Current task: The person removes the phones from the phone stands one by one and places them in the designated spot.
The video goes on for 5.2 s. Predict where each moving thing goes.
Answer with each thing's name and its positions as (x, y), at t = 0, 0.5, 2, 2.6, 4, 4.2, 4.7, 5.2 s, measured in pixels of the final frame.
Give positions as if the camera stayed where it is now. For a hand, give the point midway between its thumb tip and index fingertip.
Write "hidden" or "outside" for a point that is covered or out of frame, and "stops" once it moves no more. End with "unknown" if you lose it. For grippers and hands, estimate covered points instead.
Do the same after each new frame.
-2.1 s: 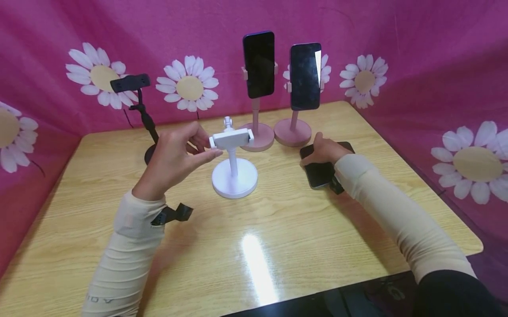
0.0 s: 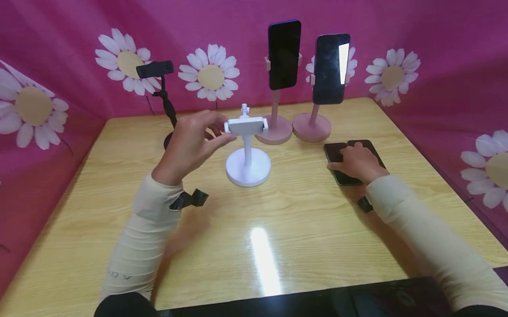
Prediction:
white phone stand: (248, 149) (239, 136) (222, 117) (221, 115) (223, 105) stops
left hand: (237, 133) (225, 120) (205, 98) (203, 97) (269, 57) (271, 56) (271, 57) (268, 60)
right hand: (335, 160) (335, 160) (335, 161) (335, 161) (292, 61) (292, 57) (292, 60) (288, 65)

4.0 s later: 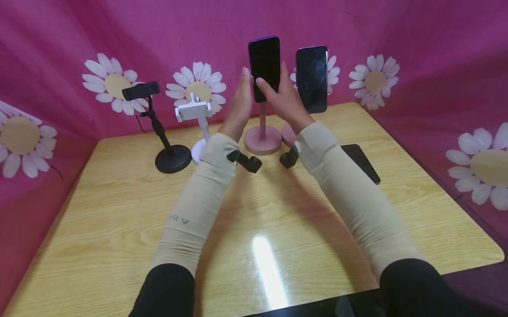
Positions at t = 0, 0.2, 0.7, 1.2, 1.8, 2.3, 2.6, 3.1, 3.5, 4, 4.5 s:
tall pink phone stand: (263, 113) (263, 113) (263, 113) (261, 117) (255, 135) (246, 157) (242, 167) (238, 175) stops
blue-edged smartphone: (265, 69) (265, 69) (265, 69) (260, 74) (257, 91) (246, 113) (240, 122) (234, 131) stops
left hand: (251, 71) (252, 70) (253, 71) (250, 74) (242, 95) (234, 121) (228, 134) (224, 142) stops
right hand: (273, 73) (273, 70) (273, 72) (270, 77) (272, 92) (264, 118) (260, 127) (255, 135) (254, 134) (230, 112) (223, 110)

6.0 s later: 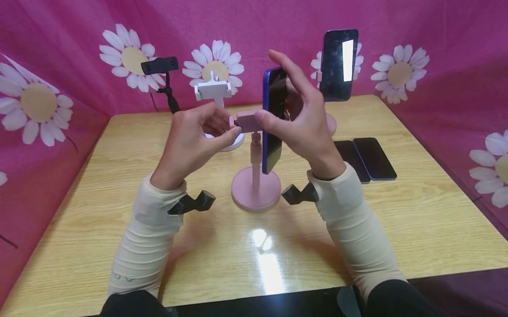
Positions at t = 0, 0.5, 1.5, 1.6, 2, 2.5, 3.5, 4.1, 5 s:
tall pink phone stand: (256, 158) (256, 157) (258, 159) (258, 157) (259, 157) (258, 157) (257, 157) (256, 156) (268, 136)
blue-edged smartphone: (274, 119) (272, 119) (270, 122) (280, 120) (312, 110) (318, 146) (321, 161) stops
left hand: (239, 129) (243, 128) (244, 129) (244, 129) (244, 129) (245, 130) (245, 130) (245, 129) (260, 108)
right hand: (268, 88) (265, 88) (263, 97) (274, 91) (310, 84) (307, 127) (311, 144) (311, 151) (313, 166)

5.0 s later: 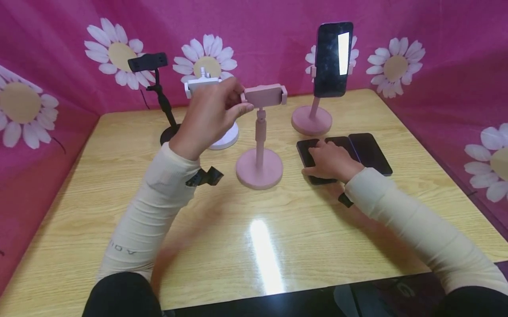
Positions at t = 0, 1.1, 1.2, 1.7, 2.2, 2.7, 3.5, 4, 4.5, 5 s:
tall pink phone stand: (260, 135) (267, 98) (267, 98) (270, 98) (259, 94) stops
short pink phone stand: (316, 103) (316, 103) (316, 103) (316, 103) (316, 103) (318, 103) (323, 104) (332, 101) (284, 144) (252, 177)
purple-edged smartphone: (333, 60) (333, 60) (333, 60) (333, 60) (333, 60) (335, 59) (336, 58) (355, 38) (303, 79) (256, 134)
left hand: (252, 106) (257, 69) (257, 68) (260, 66) (320, 65) (320, 61) (326, 58) (325, 54) (279, 101) (242, 150)
right hand: (309, 163) (309, 161) (309, 162) (310, 159) (348, 100) (349, 72) (347, 69) (363, 63) (322, 103) (281, 150)

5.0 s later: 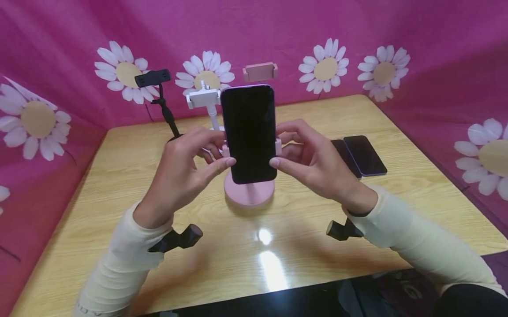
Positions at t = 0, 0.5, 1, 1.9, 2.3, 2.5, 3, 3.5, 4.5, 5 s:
short pink phone stand: (250, 178) (247, 184) stops
purple-edged smartphone: (250, 134) (243, 150) (237, 149) (233, 149) (234, 150) (234, 151) (236, 152) (238, 153) (237, 155) (246, 162)
left hand: (238, 150) (232, 168) (226, 168) (222, 169) (227, 167) (228, 167) (226, 167) (221, 171) stops
right hand: (275, 149) (267, 163) (263, 162) (223, 121) (215, 126) (216, 126) (220, 129) (223, 131) (223, 133) (234, 139)

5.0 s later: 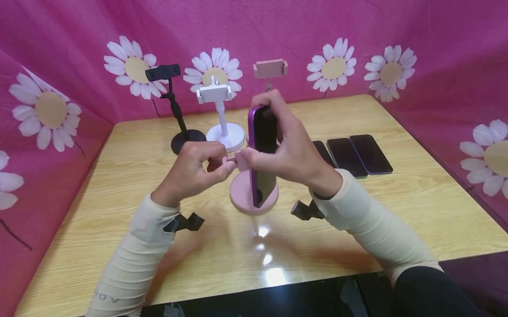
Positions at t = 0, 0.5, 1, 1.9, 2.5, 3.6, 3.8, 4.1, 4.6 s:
purple-edged smartphone: (263, 156) (262, 157) (260, 158) (323, 111) (318, 118) (317, 126) (316, 127) (317, 127) hidden
left hand: (232, 166) (237, 165) (236, 165) (238, 166) stops
right hand: (251, 134) (249, 135) (248, 137) (311, 93) (310, 104) (314, 119) (312, 122) (311, 126) unknown

